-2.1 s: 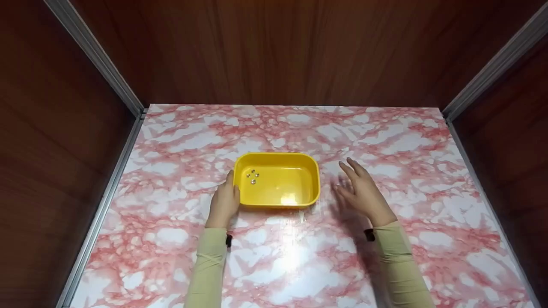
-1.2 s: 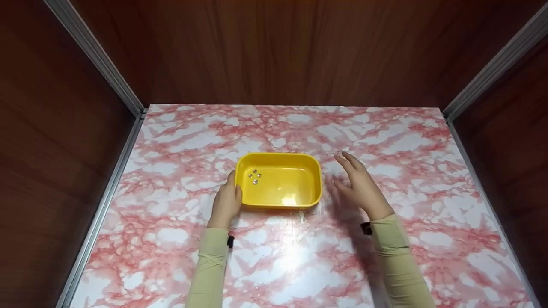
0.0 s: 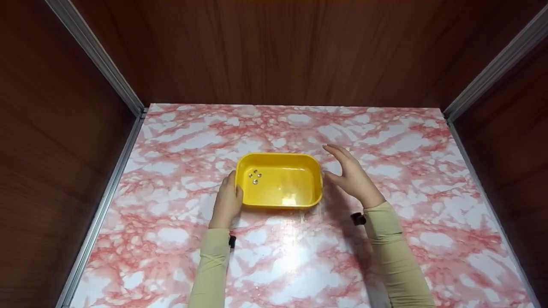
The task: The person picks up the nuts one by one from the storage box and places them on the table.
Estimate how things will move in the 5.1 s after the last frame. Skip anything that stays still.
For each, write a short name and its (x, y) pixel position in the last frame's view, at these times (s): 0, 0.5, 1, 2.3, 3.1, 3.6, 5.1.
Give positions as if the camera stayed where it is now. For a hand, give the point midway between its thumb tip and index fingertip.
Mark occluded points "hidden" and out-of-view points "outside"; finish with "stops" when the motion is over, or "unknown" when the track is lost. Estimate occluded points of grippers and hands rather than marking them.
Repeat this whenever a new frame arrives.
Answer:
right hand: (328, 157) (321, 156) (312, 156) (290, 153) (282, 153) (276, 154) (265, 158)

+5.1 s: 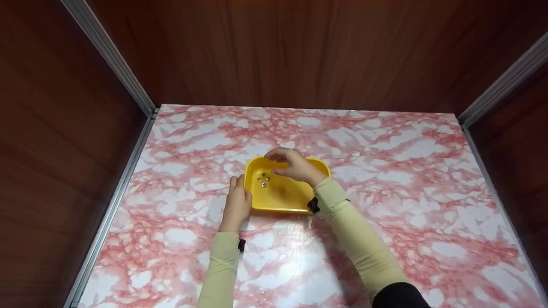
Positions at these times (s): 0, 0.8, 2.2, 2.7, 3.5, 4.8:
right hand: (273, 162) (271, 165) (273, 177) stops

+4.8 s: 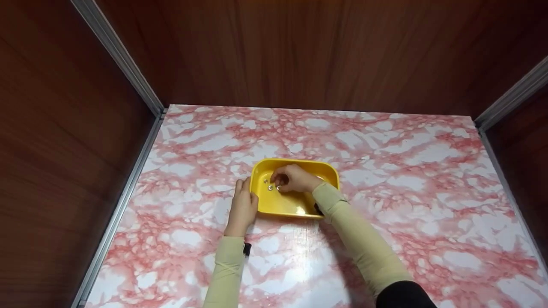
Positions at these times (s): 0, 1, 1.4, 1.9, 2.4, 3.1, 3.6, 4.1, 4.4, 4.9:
small silver metal nut: (278, 188) hidden hidden hidden hidden (284, 172) (286, 171) (289, 170) (291, 169) (297, 169)
right hand: (279, 184) (279, 181) (279, 180) (279, 177) (280, 176) (286, 168) (287, 166) (289, 165) (291, 165) (298, 166)

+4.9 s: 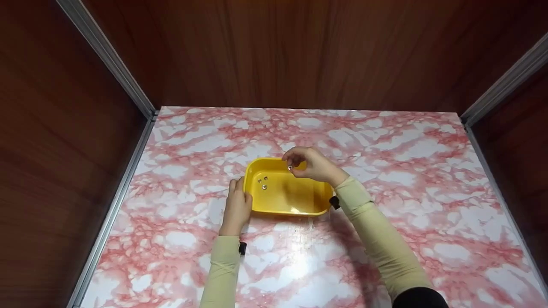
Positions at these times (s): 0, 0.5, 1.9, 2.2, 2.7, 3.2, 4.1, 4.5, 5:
small silver metal nut: (290, 168) (296, 167) (318, 166) (323, 168) (331, 171) (337, 177) (350, 190) (350, 196) (347, 204)
right hand: (291, 164) (297, 165) (321, 163) (326, 164) (332, 167) (337, 174) (350, 185) (350, 191) (349, 200)

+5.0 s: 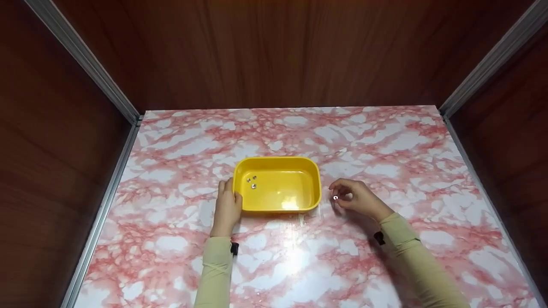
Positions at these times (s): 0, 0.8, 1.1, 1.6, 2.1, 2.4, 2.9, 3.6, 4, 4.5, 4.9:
right hand: (337, 194) (333, 200) (332, 201) (331, 201) (331, 201) (332, 201) (332, 202) (339, 195) (341, 190) (341, 181) (340, 176)

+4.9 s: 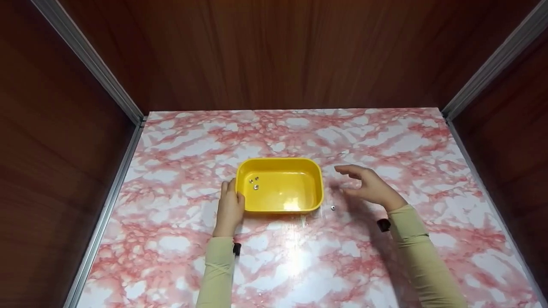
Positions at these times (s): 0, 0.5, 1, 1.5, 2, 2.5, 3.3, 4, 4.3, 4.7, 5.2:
right hand: (342, 177) (338, 170) (331, 166) (324, 161) (313, 157) (303, 155) (295, 154) (289, 157) (286, 157) (283, 159) (279, 159)

